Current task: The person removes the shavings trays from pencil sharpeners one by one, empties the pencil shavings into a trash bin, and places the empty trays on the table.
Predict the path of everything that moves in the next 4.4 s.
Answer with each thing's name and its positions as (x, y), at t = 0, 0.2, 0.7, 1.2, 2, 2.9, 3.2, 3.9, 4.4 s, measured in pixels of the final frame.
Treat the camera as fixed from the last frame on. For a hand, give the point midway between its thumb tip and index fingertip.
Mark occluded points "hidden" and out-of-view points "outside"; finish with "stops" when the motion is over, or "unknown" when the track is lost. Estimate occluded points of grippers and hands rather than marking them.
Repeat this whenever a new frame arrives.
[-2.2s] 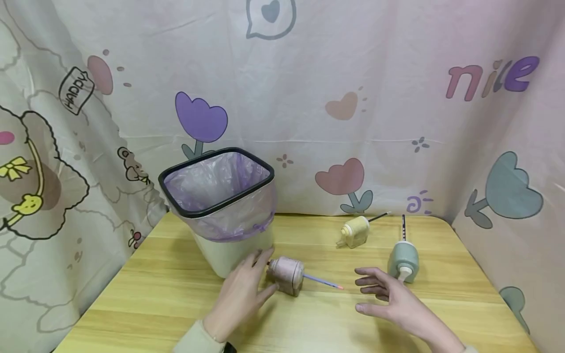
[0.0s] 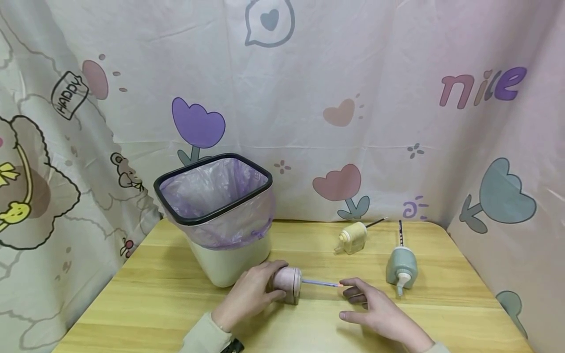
pink pencil sharpener with blue pencil: (288, 283) (287, 283) (286, 284) (288, 285) (291, 284) (297, 285) (299, 286) (304, 290) (305, 291)
left hand: (281, 281) (281, 282) (283, 285) (285, 288) (289, 286) (294, 286) (296, 287) (300, 293) (302, 295)
right hand: (335, 300) (333, 299) (331, 297) (331, 297) (329, 296) (319, 298) (316, 300) (309, 299) (309, 300)

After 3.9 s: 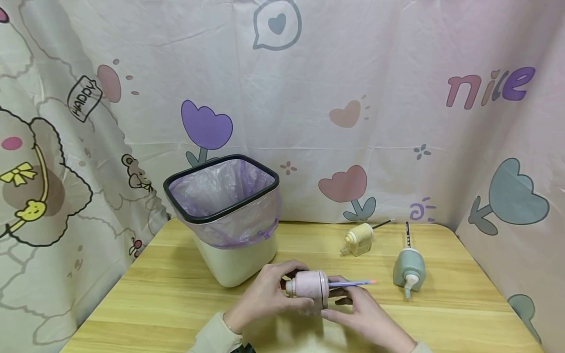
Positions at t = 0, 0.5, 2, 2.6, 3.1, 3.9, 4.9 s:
right hand: (316, 298) (316, 299) (320, 299) (320, 298) (320, 300) (324, 296) (327, 292)

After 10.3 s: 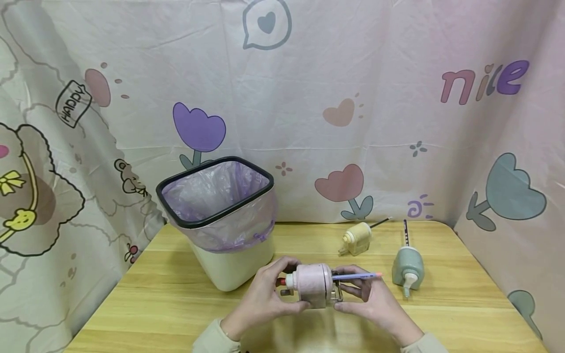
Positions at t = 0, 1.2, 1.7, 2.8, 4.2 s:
clear plastic shavings tray: (334, 290) (335, 286) (337, 285) (346, 269) (359, 262)
left hand: (302, 291) (297, 286) (296, 286) (298, 292) (298, 302)
right hand: (331, 291) (337, 287) (340, 285) (352, 275) (369, 264)

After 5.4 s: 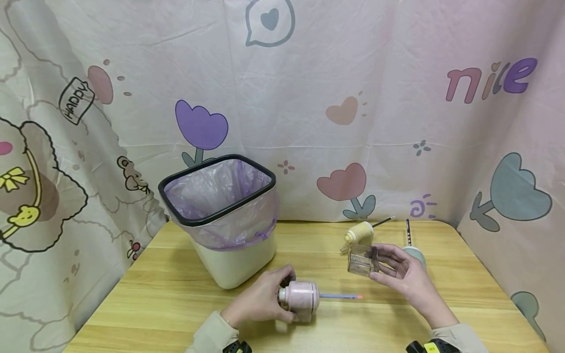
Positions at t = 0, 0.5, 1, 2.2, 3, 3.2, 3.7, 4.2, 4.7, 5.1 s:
clear plastic shavings tray: (362, 262) (362, 262) (362, 261) (363, 261) (361, 239) (362, 227) (355, 202) (352, 186) (328, 171) (301, 165)
left hand: (289, 306) (288, 307) (288, 309) (286, 300) (224, 260) (192, 241) (159, 210) (160, 200) stops
right hand: (371, 264) (371, 264) (371, 263) (371, 264) (371, 239) (371, 228) (364, 204) (360, 187) (335, 171) (307, 165)

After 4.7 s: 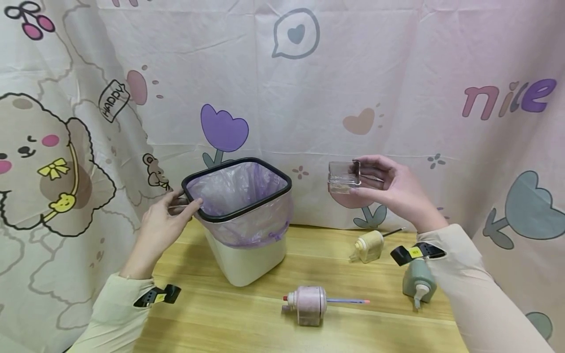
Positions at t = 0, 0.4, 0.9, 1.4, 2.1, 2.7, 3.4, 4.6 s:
clear plastic shavings tray: (343, 176) (318, 170) (288, 168) (268, 168) (253, 172) (255, 172) (251, 177) (247, 180)
right hand: (350, 177) (323, 170) (290, 168) (266, 166) (250, 169) (249, 170) (245, 177) (238, 177)

